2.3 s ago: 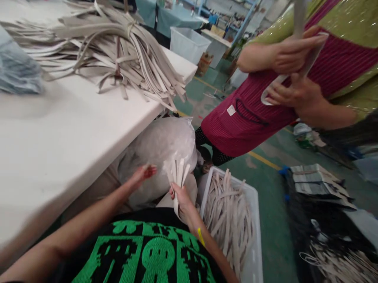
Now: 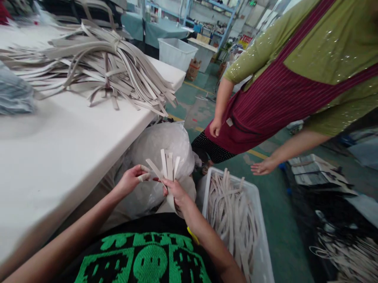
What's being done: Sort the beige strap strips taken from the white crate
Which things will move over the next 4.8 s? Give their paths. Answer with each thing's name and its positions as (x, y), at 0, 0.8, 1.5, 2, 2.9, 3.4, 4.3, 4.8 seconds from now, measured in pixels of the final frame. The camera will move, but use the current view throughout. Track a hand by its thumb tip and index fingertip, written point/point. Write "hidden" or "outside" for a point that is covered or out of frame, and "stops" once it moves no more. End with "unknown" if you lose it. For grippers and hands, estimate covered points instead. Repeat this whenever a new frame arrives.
bunch of beige strap strips: hidden (179, 153) (184, 144) (196, 137) (188, 178) (176, 186) (175, 181) (169, 172)
clear plastic sleeve: hidden (159, 180) (162, 177) (165, 176) (138, 164) (141, 164) (135, 163) (144, 161)
left hand: (151, 175)/(148, 174) (151, 197)/(147, 197) (147, 197)/(143, 198) (146, 203)/(142, 206) (142, 169)/(144, 170) (147, 171)/(149, 172) (154, 175)/(154, 178) (161, 179)/(164, 187)

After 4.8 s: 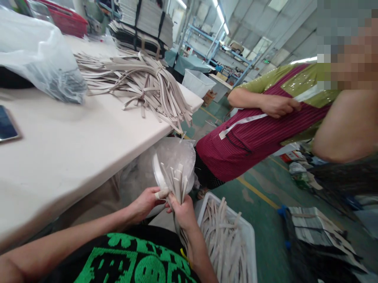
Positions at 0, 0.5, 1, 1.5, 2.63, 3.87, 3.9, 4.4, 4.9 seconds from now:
bunch of beige strap strips: (176, 186) (182, 195) (184, 190) (180, 184) (184, 183) (188, 193) (188, 192) (203, 195) (218, 201)
clear plastic sleeve: (158, 169) (156, 174) (158, 173) (161, 177) (166, 207) (173, 179) (173, 178) (171, 195) (181, 210)
left hand: (169, 190)/(169, 198) (170, 189)/(169, 196) (173, 188)/(173, 191) (173, 189)/(172, 194) (170, 198)/(171, 200) (176, 179)/(178, 184) (176, 180)/(178, 185) (182, 190)/(177, 196) (178, 233)/(167, 235)
right hand: (169, 196)/(167, 203) (170, 200)/(168, 206) (173, 195)/(170, 202) (171, 194)/(169, 198) (171, 189)/(169, 186) (177, 201)/(173, 205) (177, 200)/(172, 203) (188, 196)/(184, 195) (203, 204)/(198, 202)

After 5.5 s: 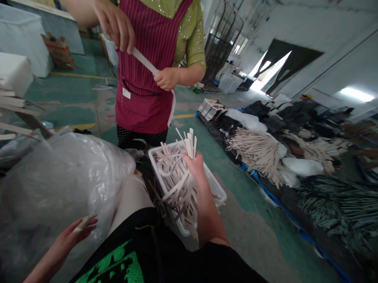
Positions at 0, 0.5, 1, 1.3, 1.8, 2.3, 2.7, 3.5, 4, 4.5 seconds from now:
bunch of beige strap strips: (190, 147) (200, 146) (201, 147) (180, 147) (81, 178) (64, 196) (71, 174) (53, 181) (53, 175) (68, 177)
clear plastic sleeve: hidden hidden hidden hidden (17, 210) (31, 267) (60, 224) (61, 217) (66, 214) (19, 226)
right hand: (184, 154)/(183, 154) (199, 152)/(199, 152) (193, 154)/(196, 153) (170, 160)/(170, 160) (69, 201)/(69, 208) (44, 217)/(56, 227) (50, 204)/(60, 206) (51, 205)/(58, 204) (51, 199)/(57, 198) (57, 189)/(70, 197)

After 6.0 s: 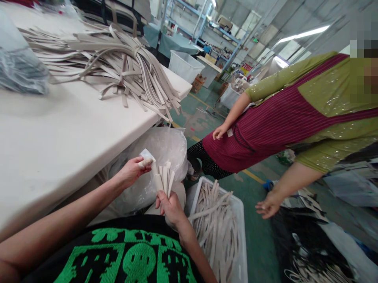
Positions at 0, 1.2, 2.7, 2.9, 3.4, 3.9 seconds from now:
bunch of beige strap strips: (164, 181) (166, 179) (165, 182) (169, 186) (175, 189) (177, 169)
clear plastic sleeve: (146, 158) (143, 159) (149, 169) (144, 166) (149, 169) (164, 178)
left hand: (154, 161)/(151, 163) (152, 175)/(149, 178) (155, 182)/(153, 178) (154, 176)/(151, 172) (162, 187)/(159, 187) (165, 194)/(167, 191)
right hand: (159, 190)/(156, 199) (155, 188)/(157, 199) (159, 190)/(157, 195) (161, 194)/(159, 200) (164, 194)/(165, 207) (162, 173)/(160, 169)

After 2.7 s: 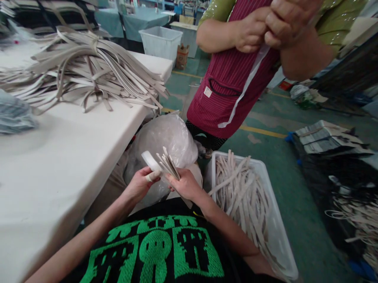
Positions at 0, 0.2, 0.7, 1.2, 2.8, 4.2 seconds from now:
bunch of beige strap strips: (171, 167) (175, 170) (182, 171) (179, 152) (195, 156) (280, 186)
clear plastic sleeve: (150, 161) (144, 160) (150, 161) (168, 165) (177, 164) hidden
left hand: (158, 171)/(158, 168) (155, 166)/(155, 163) (166, 173)/(166, 174) (172, 178)/(176, 175) (187, 184)/(177, 186) (162, 190)/(163, 186)
right hand: (167, 176)/(167, 181) (169, 179)/(171, 185) (172, 179)/(178, 189) (165, 161)/(164, 158) (181, 162)/(183, 166) (280, 183)/(282, 179)

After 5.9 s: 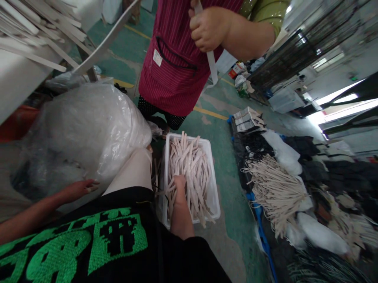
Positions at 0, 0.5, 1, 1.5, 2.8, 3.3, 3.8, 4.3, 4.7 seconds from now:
bunch of beige strap strips: hidden (183, 194) (131, 153) (102, 160) (128, 153) (122, 140) (71, 146) (77, 133) (75, 131)
clear plastic sleeve: hidden hidden hidden hidden (87, 155) (54, 154) (38, 165) (59, 155) (76, 162)

